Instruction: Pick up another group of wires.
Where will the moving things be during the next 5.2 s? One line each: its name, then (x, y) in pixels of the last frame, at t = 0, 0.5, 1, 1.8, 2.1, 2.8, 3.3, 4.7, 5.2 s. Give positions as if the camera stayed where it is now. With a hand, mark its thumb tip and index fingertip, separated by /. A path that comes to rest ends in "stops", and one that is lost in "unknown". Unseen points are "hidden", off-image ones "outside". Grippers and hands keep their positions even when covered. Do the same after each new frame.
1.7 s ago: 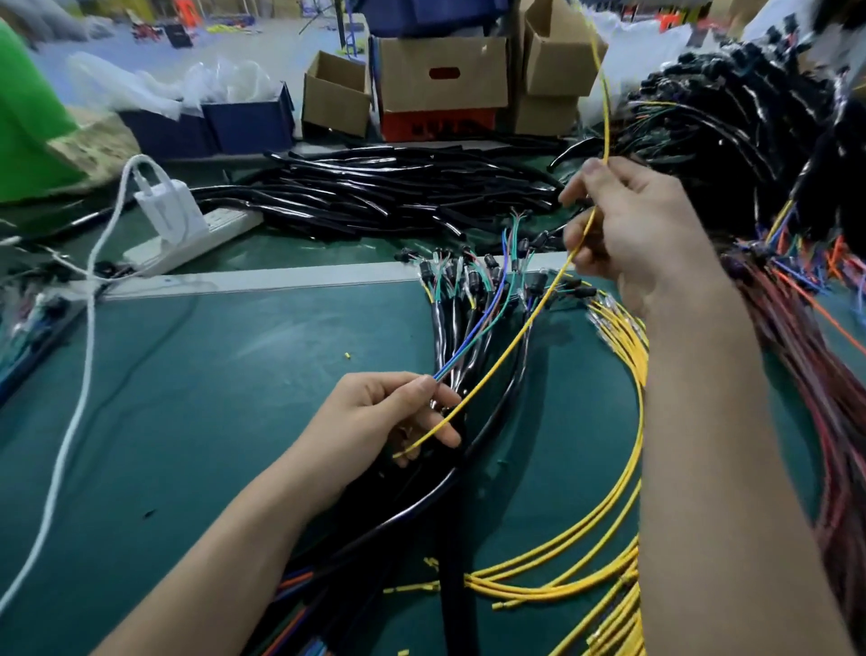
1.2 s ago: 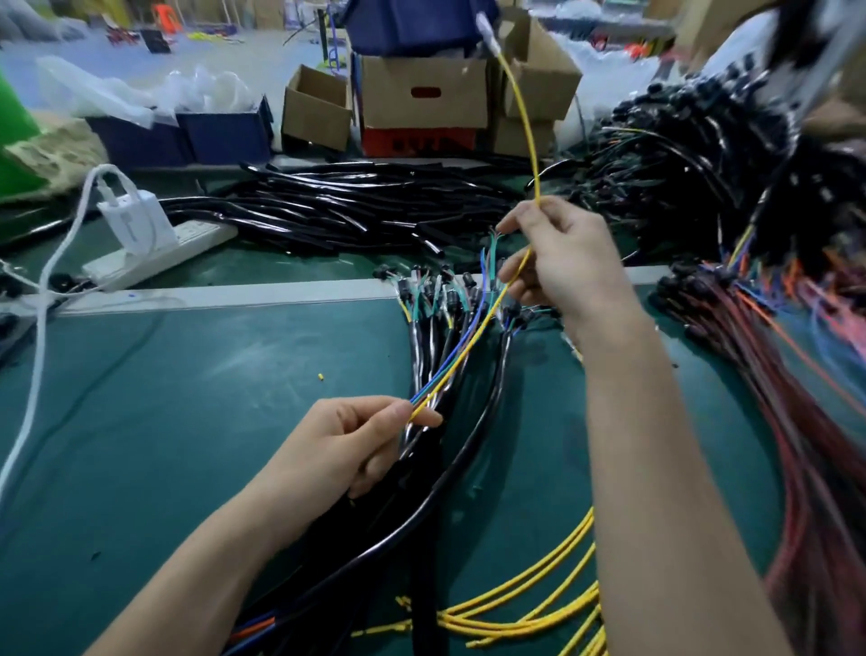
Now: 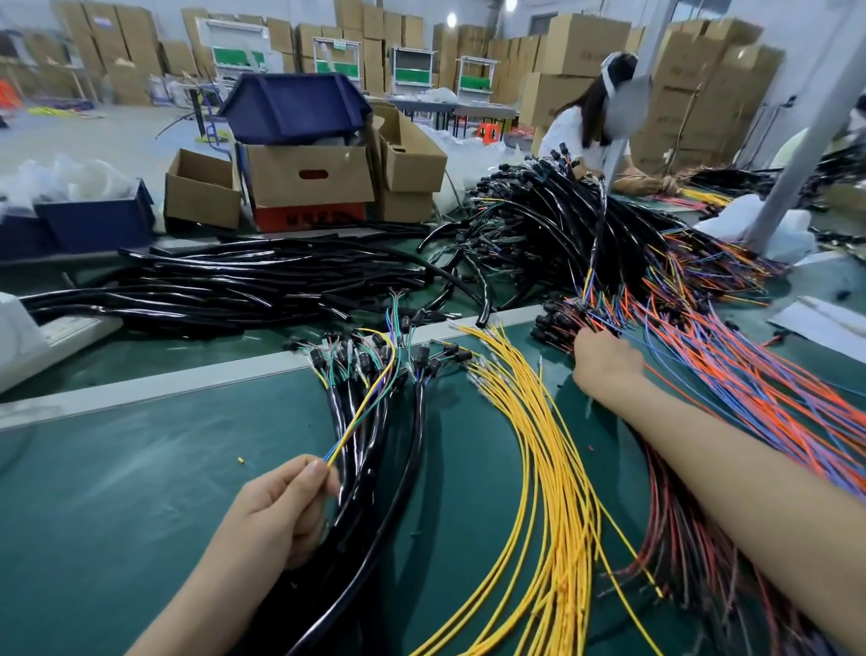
yellow wire: (369, 392) (364, 388) (356, 400) (372, 399) (373, 381) (376, 383) (376, 382) (374, 390) (392, 403)
red and black wire pair: (616, 372) (631, 356) (316, 171) (401, 351) (390, 361) (390, 381) (389, 378) (379, 393) hidden
orange and blue wire pair: hidden hidden hidden hidden hidden (743, 354) (735, 339) (385, 406) (410, 414)
left hand: (319, 462)/(331, 499) (312, 458)/(322, 491) (319, 461)/(332, 479) (333, 489)/(373, 488) (325, 491)/(337, 498) (335, 502)/(340, 500) (334, 506)/(339, 501) (335, 485)/(374, 481) (295, 462)/(304, 490)
right hand: (595, 359)/(590, 359) (597, 309)/(593, 309) (472, 153)/(458, 147) (458, 270)/(448, 274) (468, 271)/(466, 295) (631, 359)/(650, 349) (663, 297)/(665, 305) (403, 350)/(438, 356) (275, 497)/(240, 456)

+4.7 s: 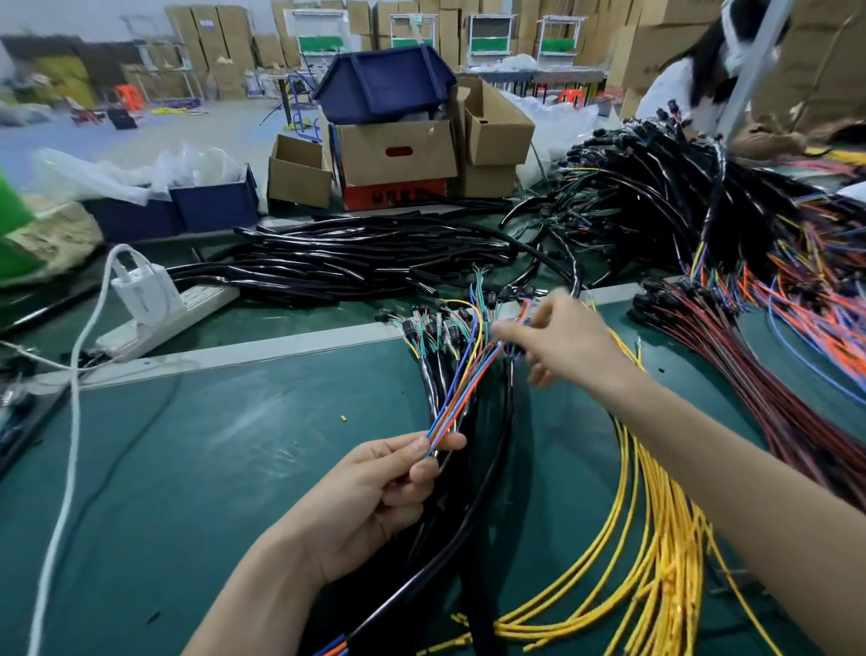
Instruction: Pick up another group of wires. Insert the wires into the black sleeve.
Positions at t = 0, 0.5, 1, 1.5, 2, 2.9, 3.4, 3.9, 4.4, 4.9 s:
blue and green wire bundle: (457, 379) (472, 387) (491, 383) (493, 378) (513, 381) (519, 377) (536, 370) (544, 378) (541, 383) (543, 388)
yellow wire: (471, 358) (487, 374) (509, 366) (511, 359) (525, 363) (529, 357) (540, 350) (545, 359) (542, 362) (544, 367)
orange and blue wire pair: (479, 376) (506, 385) (525, 387) (532, 384) (545, 393) (547, 389) (567, 389) (575, 387) (571, 392) (573, 400)
black sleeve: hidden hidden hidden hidden hidden (366, 166) (236, 464) (275, 516) (284, 509) (272, 507)
left hand: (433, 446)/(469, 446) (394, 423)/(404, 448) (349, 391)/(386, 391) (380, 406)/(389, 405) (350, 355)/(344, 355) (352, 175)/(350, 173) (394, 382)/(390, 366) (432, 431)/(428, 413) (427, 443)/(443, 423) (434, 446)/(444, 420)
right hand: (496, 322)/(531, 330) (379, 452)/(348, 412) (408, 420)/(392, 391) (413, 418)/(397, 392) (422, 411)/(405, 398) (417, 413)/(406, 400) (446, 419)/(438, 416) (470, 427)/(457, 422) (472, 424)/(440, 415) (476, 435)/(444, 440)

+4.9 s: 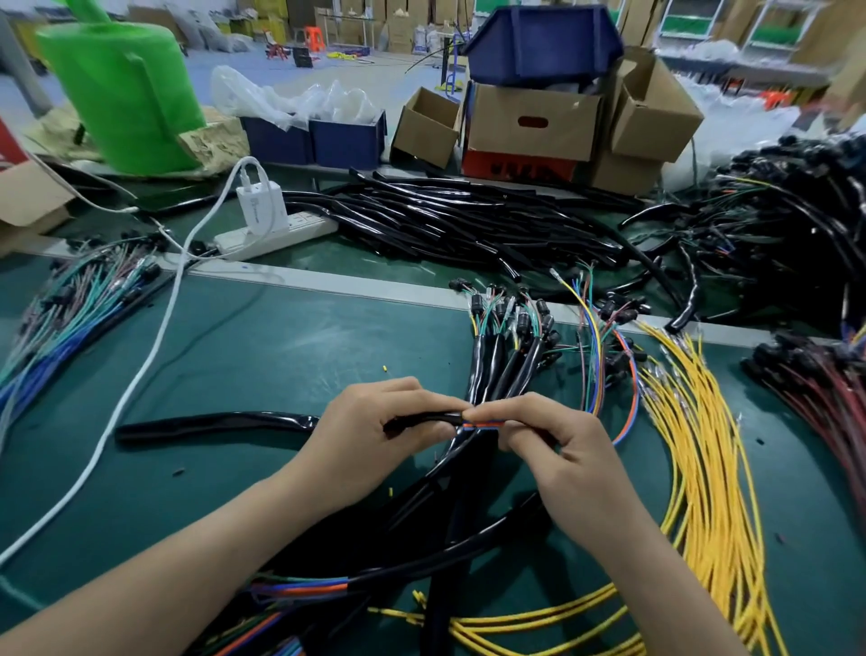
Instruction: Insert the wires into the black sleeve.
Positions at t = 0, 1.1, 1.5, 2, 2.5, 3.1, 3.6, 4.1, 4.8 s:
blue and green wire bundle: (593, 408) (590, 402) (593, 401) (581, 398) (498, 402) (468, 327) (451, 341) (428, 350) (422, 368)
yellow wire: (602, 385) (599, 379) (601, 376) (596, 375) (576, 355) hidden hidden hidden hidden
orange and blue wire pair: (624, 433) (624, 428) (623, 432) (608, 424) (508, 408) hidden hidden hidden hidden
black sleeve: (287, 422) (287, 437) (293, 434) (297, 432) (228, 390) (258, 392) (200, 403) (218, 434) (239, 452)
left hand: (454, 424)/(473, 403) (456, 428)/(469, 401) (462, 429)/(472, 412) (476, 446)/(485, 424) (452, 394)/(434, 397) (450, 324)/(434, 371) (392, 341)/(363, 396) (408, 343)/(379, 393) (401, 375)/(384, 444)
right hand: (502, 431)/(463, 422) (489, 432)/(493, 438) (477, 431)/(505, 441) (485, 433)/(483, 432) (489, 412)/(494, 399) (442, 316)/(471, 330) (470, 319)/(510, 344) (407, 329)/(445, 352) (389, 349)/(432, 354)

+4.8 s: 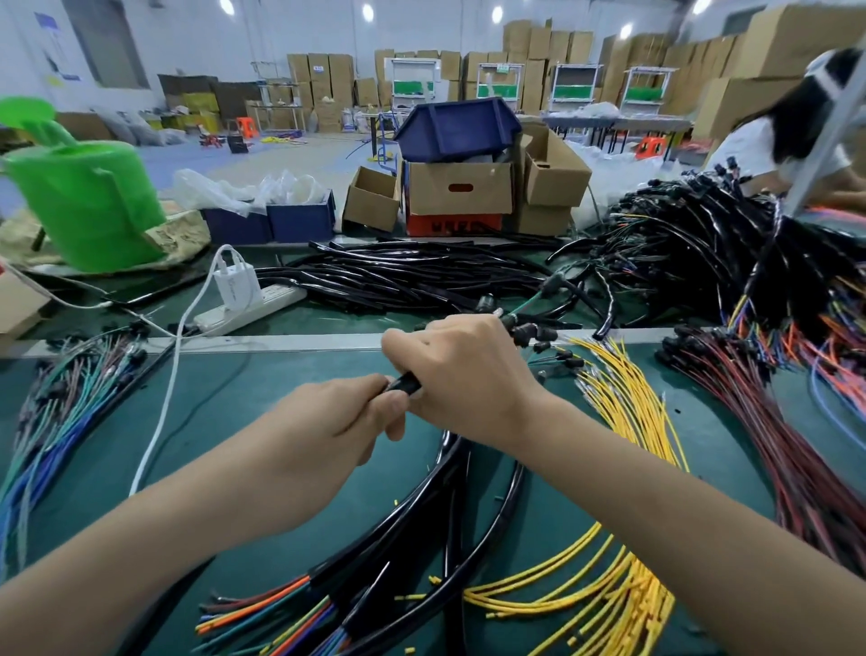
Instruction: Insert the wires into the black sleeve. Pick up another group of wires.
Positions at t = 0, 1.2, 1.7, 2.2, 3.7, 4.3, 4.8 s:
blue and green wire bundle: (413, 380) (494, 455) (441, 441) (454, 512) hidden hidden hidden
black sleeve: (271, 480) (478, 469) (427, 455) (447, 523) (471, 505) stops
blue and green wire bundle: hidden hidden hidden hidden (12, 519) outside (187, 380)
right hand: (386, 372)/(418, 370) (545, 337)/(580, 359) (542, 321)/(555, 306) (454, 405)/(466, 371) (377, 427)/(389, 404) stops

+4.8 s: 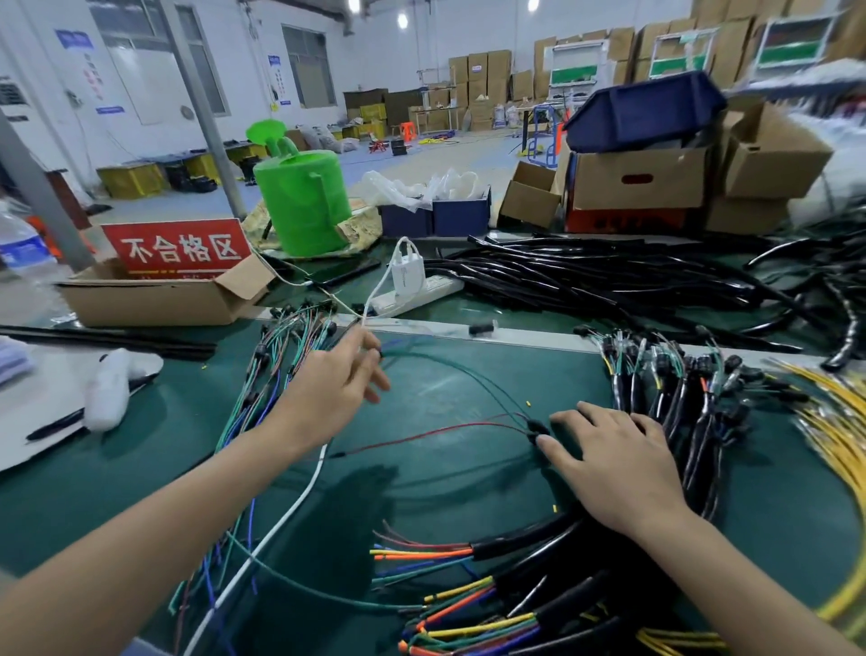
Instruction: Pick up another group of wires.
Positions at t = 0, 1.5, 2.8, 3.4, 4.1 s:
blue and green wire bundle: (379, 354) (614, 434) (615, 420) (609, 430) (646, 427)
yellow wire: hidden outside (696, 434) (658, 410) (668, 429)
left hand: (373, 351)/(377, 359) (575, 451)/(602, 475) (584, 442)/(629, 472) (585, 442)/(627, 470) (554, 458)/(565, 491)
right hand: (539, 429)/(546, 411) (856, 404)/outside (751, 298)/(740, 315) (740, 343)/(724, 350) (517, 442)/(523, 433)

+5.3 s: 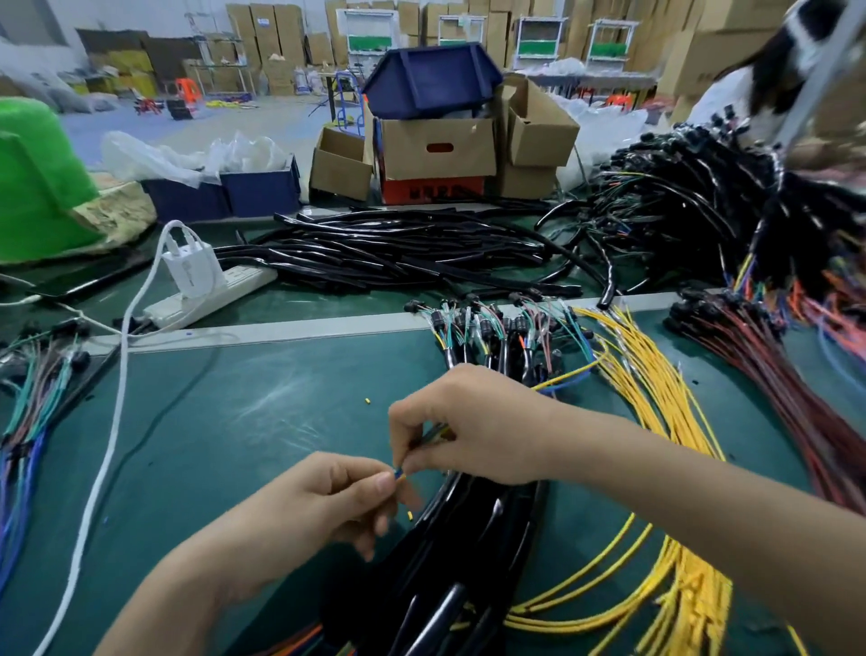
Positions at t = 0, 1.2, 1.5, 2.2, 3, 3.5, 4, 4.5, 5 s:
blue and green wire bundle: (507, 395) (491, 383) (499, 385) (498, 390) (508, 399) (511, 399) (501, 398) (475, 401) (492, 395)
yellow wire: (534, 388) (505, 395) (508, 399) (507, 403) (520, 422) (524, 431) (517, 423) (488, 433) (512, 421)
red and black wire pair: hidden (823, 397) outside (768, 418) (747, 381) (717, 291) (662, 123) (400, 438) (489, 400)
left hand: (394, 476)/(417, 511) (399, 456)/(403, 491) (400, 456)/(400, 493) (396, 461)/(398, 495) (406, 470)/(399, 508) (406, 469)/(401, 506) (400, 467)/(401, 503) (401, 468)/(406, 499) (389, 467)/(407, 492)
right hand: (399, 457)/(396, 454) (763, 328)/(760, 343) outside (697, 323)/(722, 278) (628, 292)/(635, 298) unknown

